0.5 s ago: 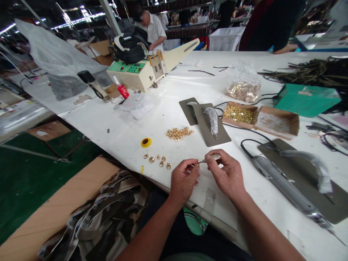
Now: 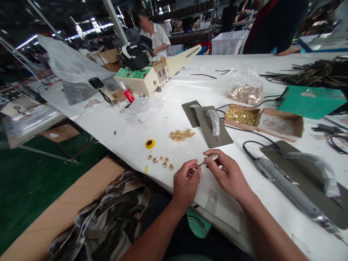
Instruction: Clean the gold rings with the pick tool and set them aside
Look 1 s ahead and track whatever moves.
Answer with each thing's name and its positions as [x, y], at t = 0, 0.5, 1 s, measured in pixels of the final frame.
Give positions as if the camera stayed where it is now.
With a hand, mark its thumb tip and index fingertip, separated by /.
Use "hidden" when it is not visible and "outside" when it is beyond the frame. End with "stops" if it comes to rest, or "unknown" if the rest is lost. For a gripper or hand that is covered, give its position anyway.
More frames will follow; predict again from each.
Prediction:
gold ring: [197, 167] [173, 171] hidden
left hand: [199, 170]/[197, 162] [175, 176]/[175, 171] [166, 146]/[167, 143]
right hand: [207, 159]/[205, 157] [201, 163]/[200, 164] [208, 155]/[206, 155]

